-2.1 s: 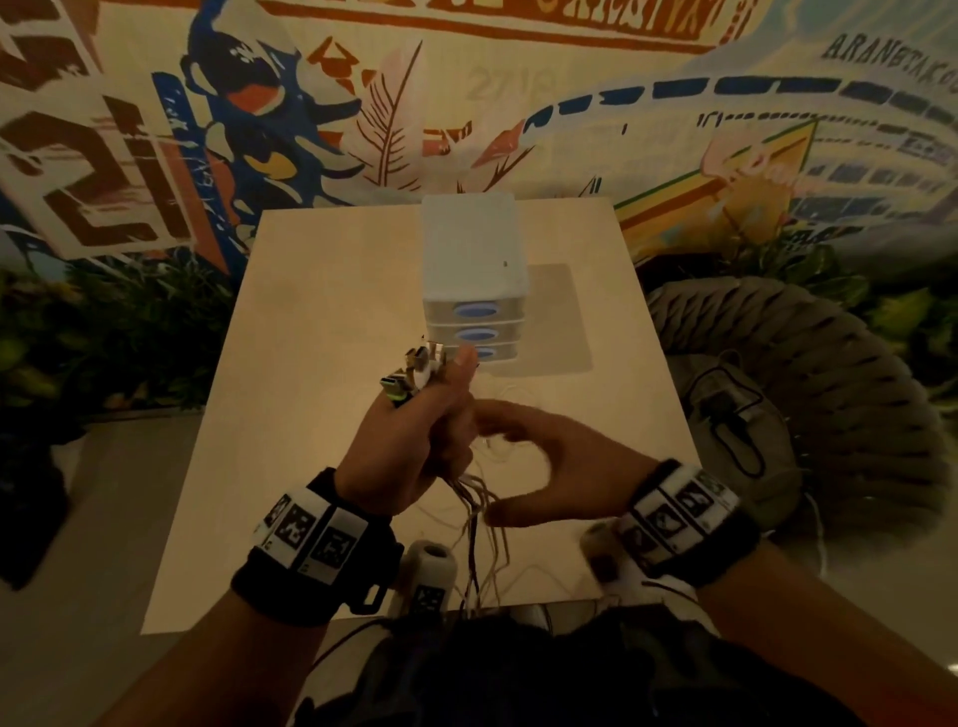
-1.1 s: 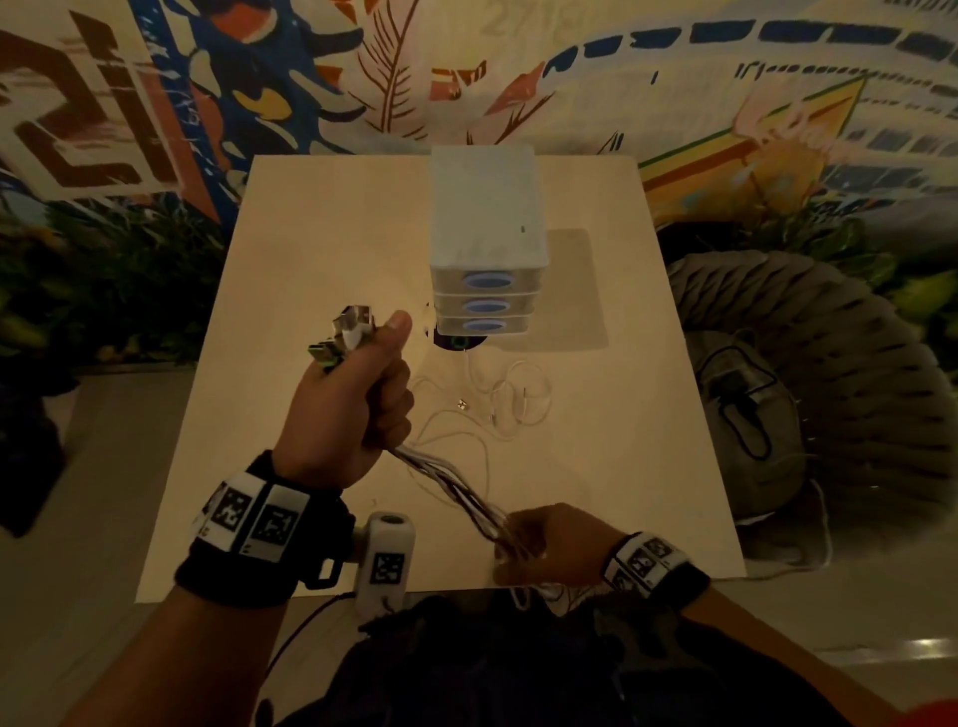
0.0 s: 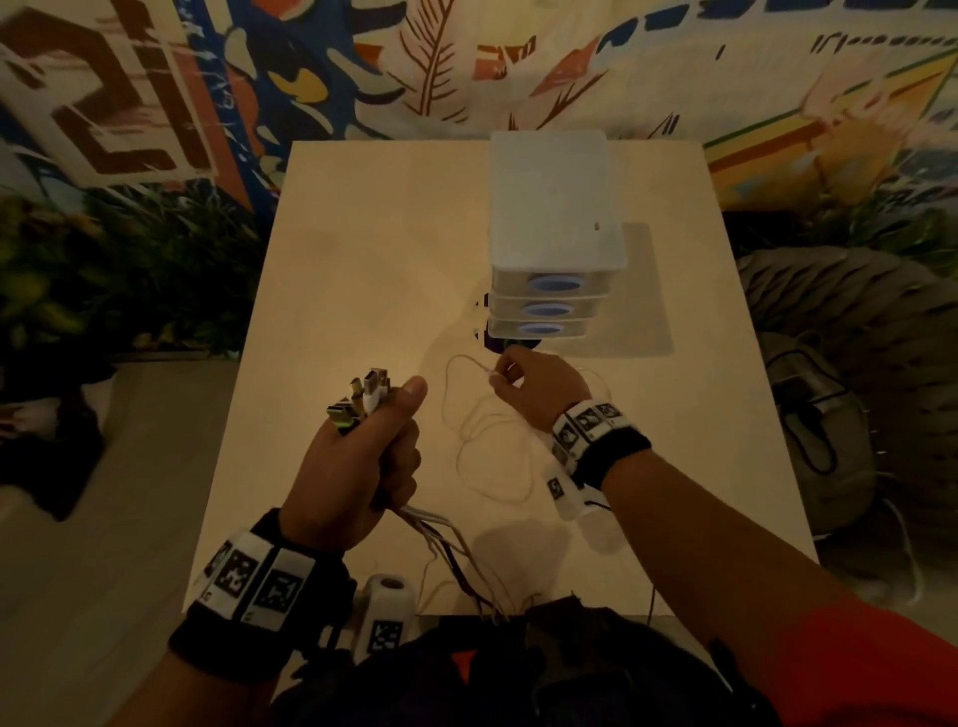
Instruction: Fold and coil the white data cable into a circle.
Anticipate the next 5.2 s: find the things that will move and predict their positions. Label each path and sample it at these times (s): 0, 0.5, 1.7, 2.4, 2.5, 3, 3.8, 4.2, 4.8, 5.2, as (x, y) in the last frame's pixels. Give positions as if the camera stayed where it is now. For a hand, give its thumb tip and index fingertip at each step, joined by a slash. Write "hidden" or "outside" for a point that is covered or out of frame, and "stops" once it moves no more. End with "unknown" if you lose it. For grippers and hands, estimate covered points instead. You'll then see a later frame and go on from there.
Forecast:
bundle of mixed data cables: (430, 529) (452, 525) (540, 537) (526, 547) (519, 544) hidden hidden (644, 672) (605, 629) (594, 584)
long white data cable: (488, 430) (500, 437) (729, 370) (706, 452) (715, 474) hidden hidden outside outside hidden
left hand: (415, 390)/(369, 430) (460, 377)/(490, 372) (575, 350)/(578, 343) (549, 367)/(575, 391) (545, 368)/(566, 389) unknown
right hand: (491, 376)/(501, 376) (555, 387)/(555, 378) (713, 380)/(717, 431) (757, 456)/(763, 499) (769, 493)/(782, 535) unknown

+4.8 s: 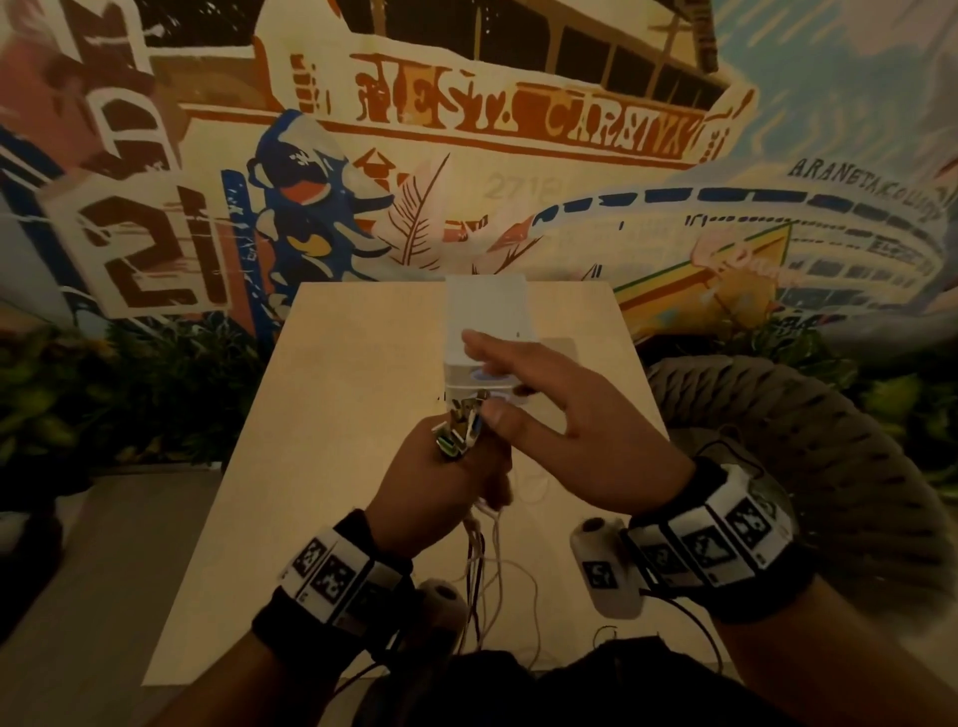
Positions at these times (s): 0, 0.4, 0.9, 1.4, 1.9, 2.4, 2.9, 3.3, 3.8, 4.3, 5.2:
bundle of mixed data cables: (476, 537) (481, 530) (439, 528) (411, 543) (385, 552) (442, 536) (477, 474) (416, 472) (437, 512) (469, 508) (479, 478)
thin white data cable: (523, 475) (523, 475) (523, 475) (523, 475) (484, 451) (498, 423) (567, 417) (541, 426) (581, 376) (561, 452) (536, 421)
left hand: (512, 421)/(509, 465) (484, 447)/(491, 458) (446, 408)/(431, 441) (419, 440)/(405, 472) (375, 452)/(371, 486) (446, 418)/(467, 429) (453, 349)/(474, 367) (374, 354)/(396, 363) (464, 402)/(465, 390) (515, 416)/(506, 386) (488, 348)/(485, 379)
right hand: (491, 398)/(472, 331) (456, 403)/(422, 363) (564, 443)/(558, 441) (500, 464)/(487, 439) (491, 458)/(491, 458) (515, 456)/(511, 450) (602, 471)/(599, 477) (675, 478)/(667, 493) (595, 375)/(551, 366) (515, 417)/(513, 427) (523, 442)/(510, 459)

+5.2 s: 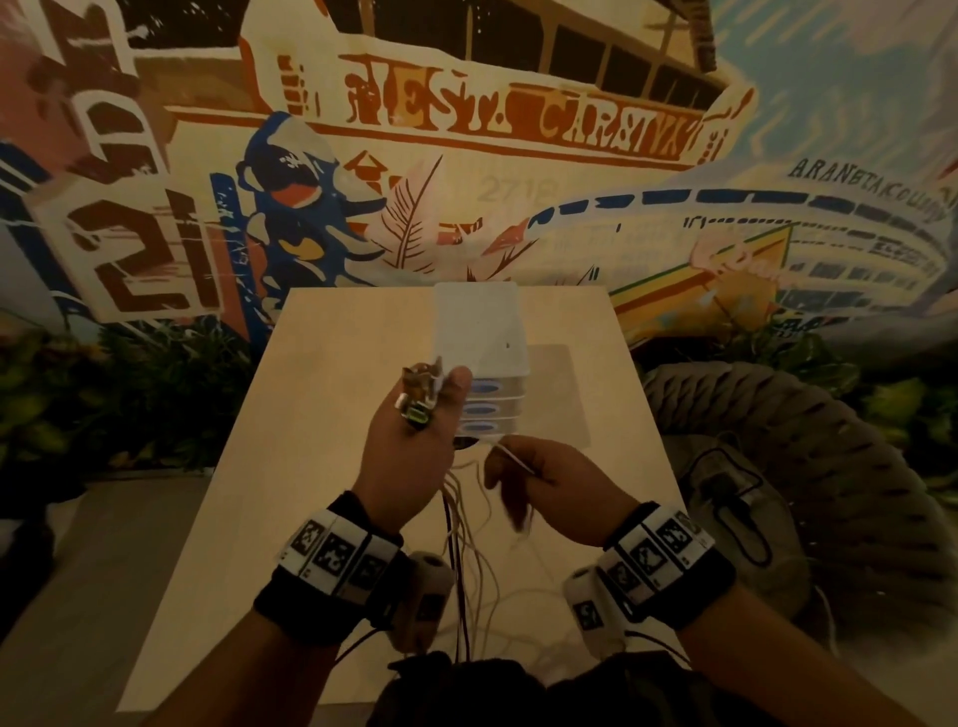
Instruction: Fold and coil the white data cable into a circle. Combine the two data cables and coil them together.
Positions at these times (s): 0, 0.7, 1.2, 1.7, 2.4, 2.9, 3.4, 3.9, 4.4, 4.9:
bundle of mixed data cables: (454, 510) (456, 519) (490, 571) (440, 495) (465, 529) (485, 572) (463, 570) (486, 579) (444, 494) (484, 487)
thin white data cable: (509, 456) (497, 500) hidden hidden hidden hidden hidden hidden hidden hidden
left hand: (465, 370)/(461, 403) (471, 380)/(447, 424) (474, 370)/(459, 431) (344, 343)/(340, 390) (371, 364)/(341, 420) (521, 452)/(514, 455) (484, 479)/(474, 461) (475, 376)/(457, 422) (409, 381)/(393, 415) (492, 499)/(494, 491)
right hand: (505, 464)/(491, 484) (536, 601)/(527, 547) (425, 506)/(435, 515) (489, 563)/(547, 578) (559, 663)/(602, 686) (539, 455)/(522, 349) (412, 424)/(387, 416) (400, 522)/(397, 524) (481, 523)/(526, 547) (500, 469)/(553, 508)

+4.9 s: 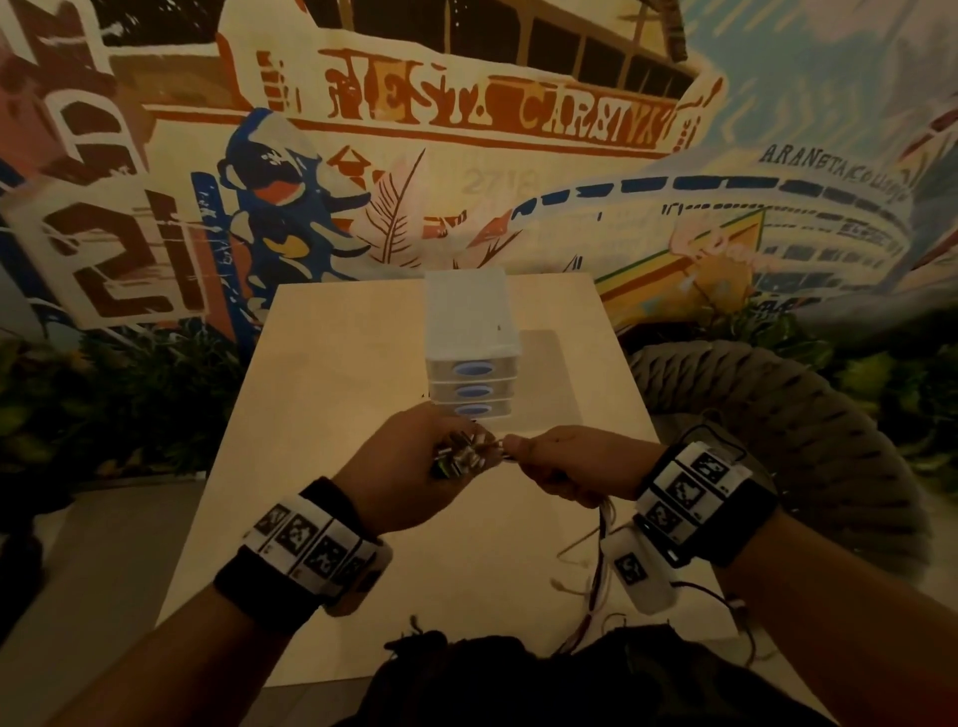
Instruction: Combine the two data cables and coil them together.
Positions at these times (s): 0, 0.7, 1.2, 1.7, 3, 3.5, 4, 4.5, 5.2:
bundle of mixed data cables: (486, 451) (513, 488) (502, 488) (490, 470) (450, 413) (446, 432) (449, 437) (464, 454) (495, 477)
left hand: (495, 461)/(496, 454) (484, 494)/(495, 475) (496, 490)/(487, 491) (493, 465)/(468, 449) (494, 376)/(506, 422) (450, 333)/(447, 391) (464, 437)/(454, 434) (462, 457)/(458, 464) (478, 492)/(454, 489)
right hand: (501, 434)/(551, 467) (498, 465)/(512, 502) (481, 515)/(491, 513) (482, 496)/(497, 504) (448, 454)/(445, 440) (481, 461)/(509, 493) (497, 442)/(507, 476) (485, 445)/(499, 480) (469, 516)/(494, 505)

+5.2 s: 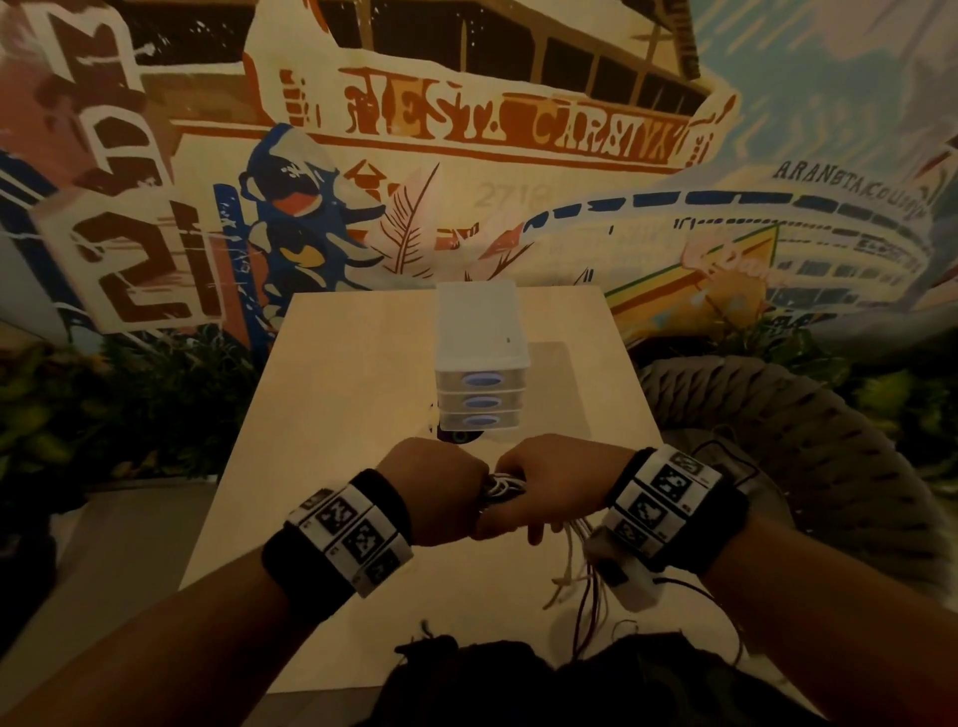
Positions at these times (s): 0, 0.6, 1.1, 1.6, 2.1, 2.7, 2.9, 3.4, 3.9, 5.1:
bundle of mixed data cables: (501, 489) (496, 515) (498, 445) (464, 428) (441, 447) (469, 459) (464, 473) (475, 496) (495, 509) (501, 426)
left hand: (484, 504)/(461, 499) (464, 504)/(448, 523) (501, 500)/(494, 380) (501, 390)/(511, 412) (458, 366)/(425, 404) (468, 446)/(494, 413) (467, 489)/(479, 457) (473, 506)/(470, 492) (484, 525)/(469, 517) (497, 467)/(479, 355)
right hand: (475, 526)/(500, 517) (477, 536)/(515, 544) (495, 475)/(524, 489) (445, 479)/(442, 462) (520, 473)/(531, 515) (509, 477)/(516, 508) (503, 473)/(509, 508) (489, 475)/(498, 522) (479, 553)/(492, 539) (501, 460)/(519, 477)

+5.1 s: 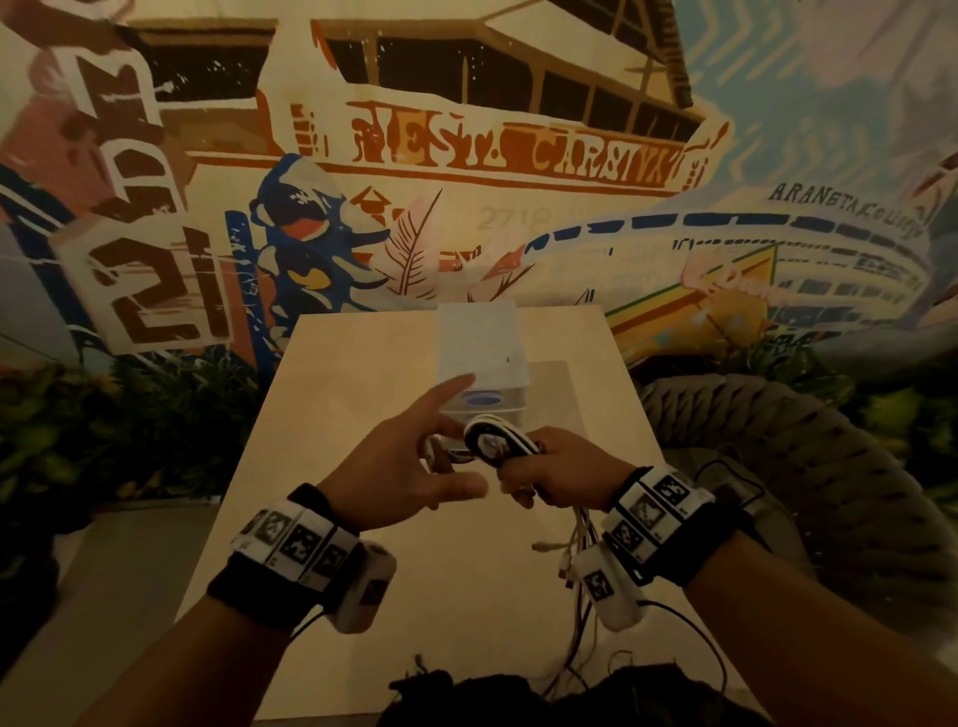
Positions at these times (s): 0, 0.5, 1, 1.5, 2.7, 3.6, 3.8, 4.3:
bundle of mixed data cables: (498, 445) (506, 446) (497, 478) (491, 475) (466, 460) (468, 458) (485, 480) (493, 501)
left hand: (493, 485)/(475, 375) (432, 407)/(473, 401) (503, 434)/(526, 452) (494, 441)/(497, 414) (495, 414)/(509, 443) (493, 484)/(508, 447) (489, 488)/(511, 480) (479, 496)/(493, 496)
right hand: (498, 478)/(515, 495) (499, 483)/(511, 494) (481, 510)/(487, 514) (448, 492)/(479, 517) (471, 453)/(456, 443) (494, 518)/(496, 529) (499, 500)/(503, 523) (509, 491)/(517, 502)

